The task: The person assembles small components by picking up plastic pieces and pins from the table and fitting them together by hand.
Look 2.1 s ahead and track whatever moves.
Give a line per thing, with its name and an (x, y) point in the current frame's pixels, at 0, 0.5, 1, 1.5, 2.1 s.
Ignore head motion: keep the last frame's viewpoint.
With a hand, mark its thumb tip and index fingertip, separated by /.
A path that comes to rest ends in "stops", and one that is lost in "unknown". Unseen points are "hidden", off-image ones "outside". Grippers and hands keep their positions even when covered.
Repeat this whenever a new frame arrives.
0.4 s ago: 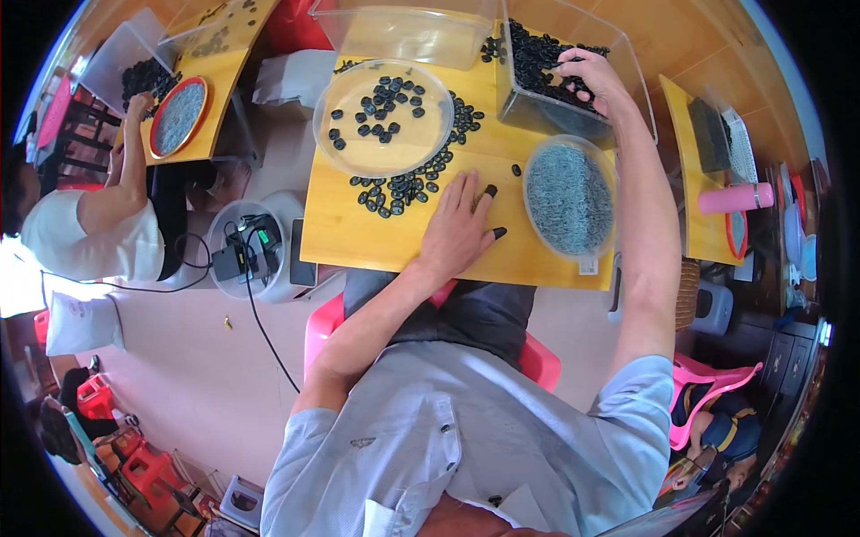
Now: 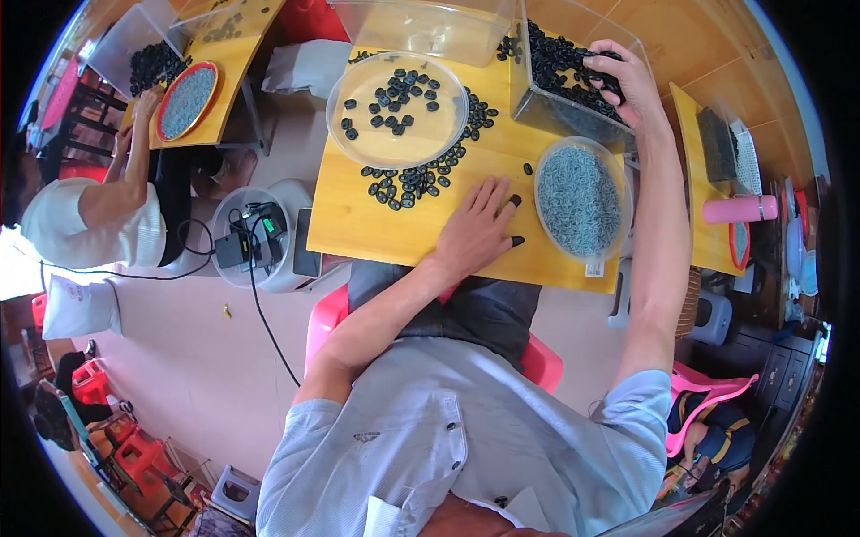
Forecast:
handful of black plastic pieces: (605, 75) (499, 149) (465, 175) (475, 171) (475, 171)
left hand: (511, 240)/(513, 201) (512, 241)/(512, 204) (504, 246)/(500, 219) (504, 237)/(510, 211) (448, 171)/(479, 175)
right hand: (589, 61)/(593, 55) (482, 161)/(483, 152) (460, 181)/(459, 170) (501, 144)/(486, 143) (527, 143)/(507, 147)

